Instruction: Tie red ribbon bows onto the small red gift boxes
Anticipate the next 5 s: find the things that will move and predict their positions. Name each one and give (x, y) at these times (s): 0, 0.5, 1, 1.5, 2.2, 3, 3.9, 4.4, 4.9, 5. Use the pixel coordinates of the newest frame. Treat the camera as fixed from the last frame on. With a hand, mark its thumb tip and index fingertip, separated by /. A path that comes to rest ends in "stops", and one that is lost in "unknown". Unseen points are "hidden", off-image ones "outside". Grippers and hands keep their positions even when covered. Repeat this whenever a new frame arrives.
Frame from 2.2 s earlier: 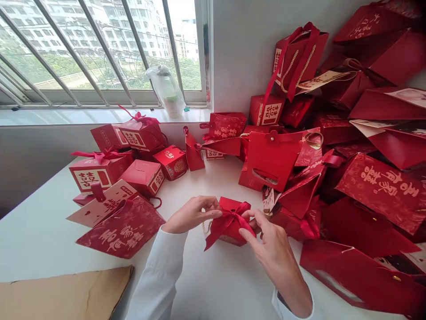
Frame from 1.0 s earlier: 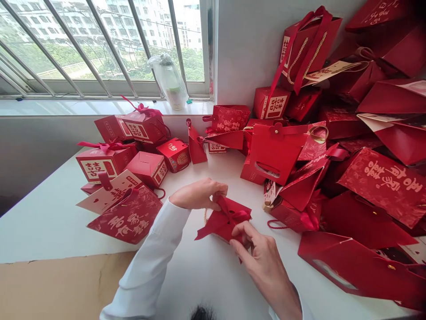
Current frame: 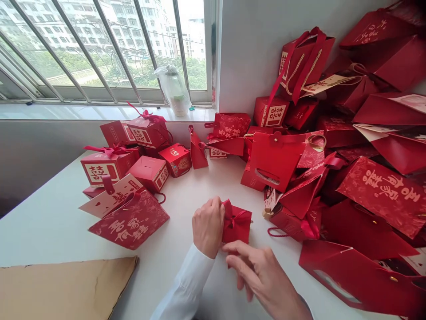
small red gift box with ribbon bow and gold rope handles: (234, 224) (235, 229) (236, 229) (236, 228) (233, 229) (233, 230) (235, 232) (242, 229) (236, 228) (237, 229)
left hand: (220, 205)/(220, 214) (221, 207)/(223, 220) (222, 207)/(223, 220) (222, 207)/(221, 219) (216, 210)/(215, 223) (212, 216)/(213, 229) (215, 221)/(210, 233) (239, 224)/(245, 226) (241, 246)/(246, 247) (243, 248)/(248, 250)
right hand: (232, 252)/(225, 253) (244, 222)/(234, 218) (244, 221)/(236, 221) (248, 227)/(238, 232) (248, 221)/(239, 220) (247, 224)/(239, 224) (251, 227)/(240, 226) (251, 220)/(243, 220) (258, 222)/(247, 219) (259, 223)/(249, 219)

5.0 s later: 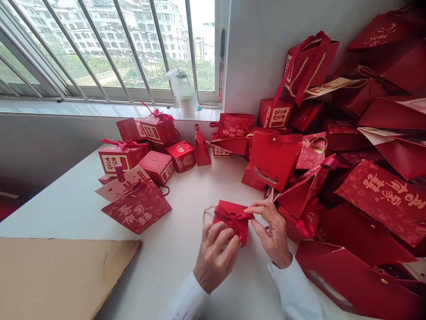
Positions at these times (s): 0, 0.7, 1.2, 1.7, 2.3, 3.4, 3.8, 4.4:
small red gift box with ribbon bow and gold rope handles: (232, 221) (231, 224) (231, 222) (230, 225) (227, 233) (172, 278) hidden hidden
left hand: (236, 239)/(240, 241) (212, 211)/(210, 204) (212, 206)/(215, 203) (206, 214)/(216, 201) (183, 218)/(183, 208) (174, 244)/(178, 194) unknown
right hand: (253, 217)/(243, 212) (244, 226)/(242, 226) (240, 235)/(236, 236) (255, 231)/(250, 211) (263, 228)/(262, 213) (171, 222)/(171, 188) unknown

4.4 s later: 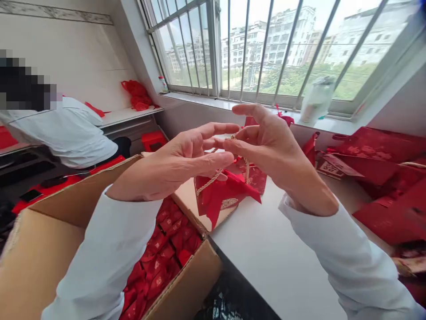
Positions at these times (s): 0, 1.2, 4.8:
small red gift box with ribbon bow and gold rope handles: (225, 191) (329, 229) hidden
left hand: (238, 160)/(245, 130) (297, 226)/(334, 200) (295, 151)/(291, 139)
right hand: (224, 144)/(229, 113) (357, 266)/(361, 243) (247, 225)/(244, 225)

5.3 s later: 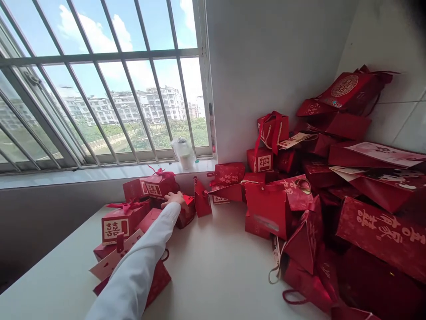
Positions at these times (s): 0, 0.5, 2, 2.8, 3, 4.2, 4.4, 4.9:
small red faceted gift box with gold emblem and red cord handles: (185, 211) hidden outside outside outside outside stops

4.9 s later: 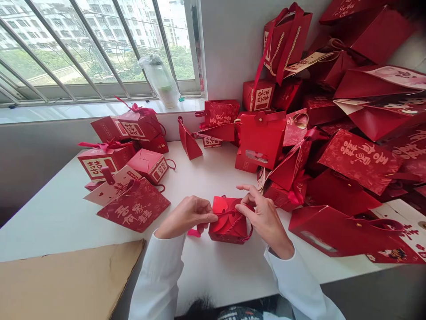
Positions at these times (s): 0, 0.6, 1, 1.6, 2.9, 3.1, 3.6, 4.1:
left hand: (219, 217)/(209, 224) (220, 224)/(209, 230) (218, 224)/(206, 230) (211, 233)/(205, 237) (216, 225)/(207, 235) (219, 230)/(211, 233) (235, 212)/(238, 211) (231, 211)/(236, 209)

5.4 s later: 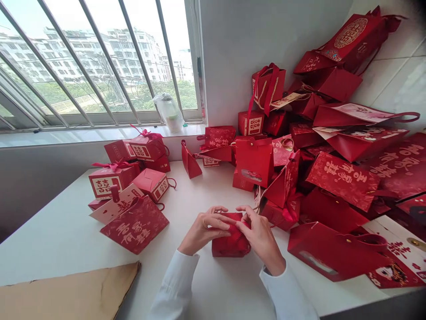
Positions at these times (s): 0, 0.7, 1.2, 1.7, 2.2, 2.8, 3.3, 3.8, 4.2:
left hand: (233, 235)/(236, 235) (232, 227)/(236, 229) (230, 225)/(233, 231) (231, 231)/(230, 231) (230, 232)/(228, 219) (227, 223)/(231, 221) (228, 224)/(229, 225) (231, 229)/(226, 213) (232, 236)/(230, 239)
right hand: (241, 221)/(236, 211) (239, 222)/(237, 211) (244, 224)/(241, 213) (244, 219)/(242, 207) (229, 214)/(232, 196) (243, 234)/(237, 216) (237, 234)/(239, 231) (245, 204)/(239, 203) (251, 205)/(248, 204)

